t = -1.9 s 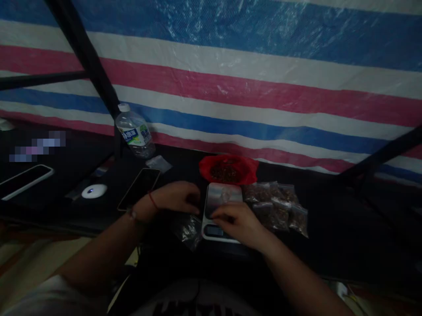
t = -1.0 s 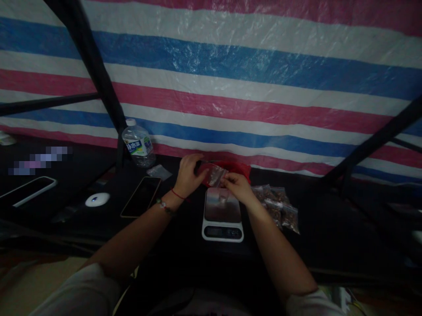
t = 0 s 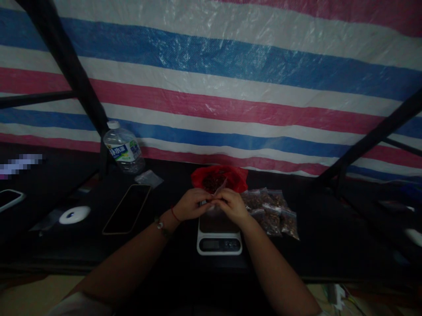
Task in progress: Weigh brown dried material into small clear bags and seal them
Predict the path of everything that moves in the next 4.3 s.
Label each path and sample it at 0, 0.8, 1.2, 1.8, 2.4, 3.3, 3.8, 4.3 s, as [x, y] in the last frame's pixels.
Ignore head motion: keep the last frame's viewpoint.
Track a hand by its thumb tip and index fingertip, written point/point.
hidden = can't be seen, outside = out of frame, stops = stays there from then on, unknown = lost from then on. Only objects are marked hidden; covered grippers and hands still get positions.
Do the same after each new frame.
small clear zip bag: [216, 193] [216, 190] [212, 201] [184, 200] [166, 200] stops
small clear measuring cup: hidden hidden hidden [220, 204] [219, 205] [219, 205] [210, 189] [208, 183]
left hand: [214, 204]/[214, 204] [213, 196]/[211, 200] [214, 208]/[218, 195] unknown
right hand: [212, 200]/[213, 204] [220, 195]/[213, 192] [213, 199]/[209, 191] [218, 209]/[214, 190] [221, 183]/[214, 181] [216, 191]/[212, 186] [210, 187]/[208, 187] [219, 183]/[214, 182]

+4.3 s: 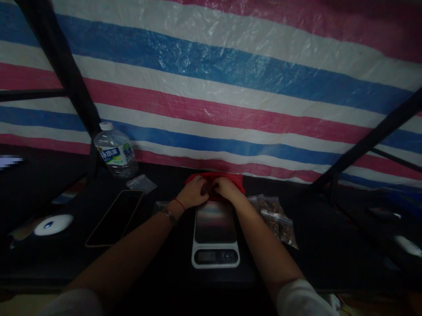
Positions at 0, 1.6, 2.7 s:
small clear measuring cup: [205, 189] [203, 185] [200, 181]
left hand: [206, 193]/[209, 188] [207, 187]/[203, 180] [202, 186]/[200, 177]

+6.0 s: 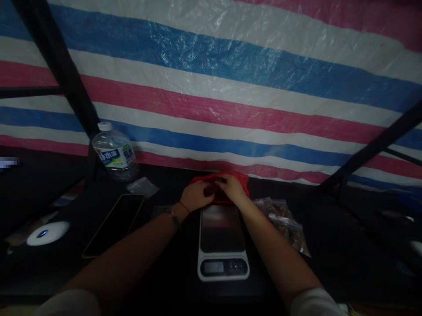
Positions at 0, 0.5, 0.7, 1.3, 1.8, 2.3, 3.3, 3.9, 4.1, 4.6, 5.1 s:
left hand: [214, 195]/[213, 188] [215, 192]/[212, 186] [216, 194]/[213, 187] [210, 184]/[207, 176] [210, 185]/[207, 177] [211, 187]/[206, 181] [213, 192]/[208, 186] [213, 192]/[208, 186] [213, 192]/[208, 187] [212, 188]/[209, 180] [212, 189]/[205, 187]
right hand: [217, 183]/[213, 179] [213, 187]/[209, 185] [212, 187]/[210, 184] [216, 190]/[212, 187] [213, 198]/[204, 196] [218, 183]/[211, 180] [216, 181]/[208, 180] [211, 187]/[208, 187] [212, 186]/[207, 185] [218, 191]/[213, 188] [218, 190]/[213, 189]

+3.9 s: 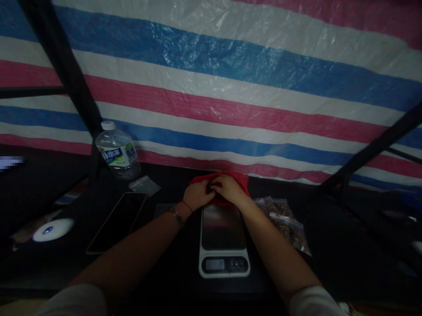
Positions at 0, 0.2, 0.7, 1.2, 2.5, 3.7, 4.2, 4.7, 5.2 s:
small clear zip bag: [163, 209] [163, 209] [163, 209] [163, 209] [163, 209] [179, 213] [200, 199] [224, 203] [207, 192]
small clear measuring cup: [210, 188] [210, 188] [209, 184] [208, 185] [212, 189] [225, 224] stops
left hand: [214, 191]/[209, 185] [214, 191]/[209, 186] [213, 187]/[210, 179] [213, 188]/[206, 186] [216, 193]/[212, 185] [183, 228]/[187, 201] [212, 214]/[212, 187] [233, 216]/[235, 186] [215, 201]/[213, 186]
right hand: [212, 186]/[209, 186] [213, 185]/[208, 184] [219, 190]/[214, 187] [219, 189]/[214, 188] [223, 185]/[216, 184] [247, 200]/[240, 192] [239, 196]/[231, 193] [223, 206]/[221, 202] [231, 216]/[227, 198]

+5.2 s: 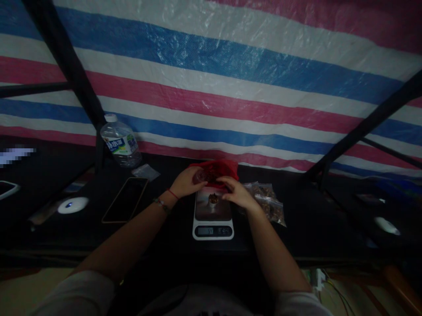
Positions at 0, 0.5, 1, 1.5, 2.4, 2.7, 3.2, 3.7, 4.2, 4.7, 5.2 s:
small clear zip bag: [199, 176] [200, 186] [198, 184] [194, 180] [187, 169] [189, 173] [187, 172] [186, 176] [186, 186] [171, 189] [171, 189]
small clear measuring cup: [213, 200] [218, 191] [207, 182] [214, 190] [212, 202] [212, 202] [212, 202] [212, 202] [212, 202] [211, 182] [205, 177]
left hand: [206, 184]/[205, 171] [205, 193]/[205, 178] [206, 193]/[205, 178] [199, 185]/[200, 175] [193, 170]/[193, 164] [195, 172]/[195, 167] [192, 175]/[191, 167] [193, 179]/[190, 167] [196, 189]/[197, 177] [213, 187]/[210, 183] [209, 178]/[205, 175]
right hand: [218, 195]/[216, 181] [214, 197]/[213, 186] [206, 187]/[204, 179] [215, 195]/[208, 181] [226, 171]/[224, 167] [226, 174]/[223, 168] [217, 174]/[209, 172] [215, 179]/[209, 177] [214, 178]/[210, 177] [215, 175]/[211, 173] [209, 172]/[205, 171]

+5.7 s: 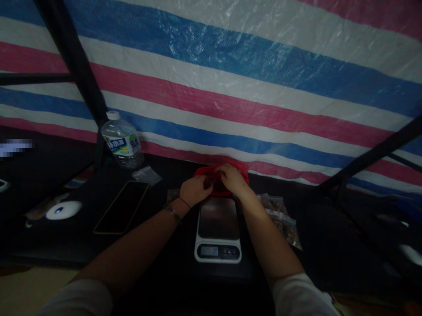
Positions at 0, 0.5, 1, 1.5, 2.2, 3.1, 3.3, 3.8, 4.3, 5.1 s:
right hand: [221, 174]/[212, 173] [209, 192]/[203, 186] [217, 181]/[211, 180] [211, 178]/[208, 177] [220, 192]/[216, 187] [217, 189]/[215, 189] [219, 187]/[215, 186] [216, 178]/[212, 178] [223, 177]/[215, 176] [214, 186]/[209, 186]

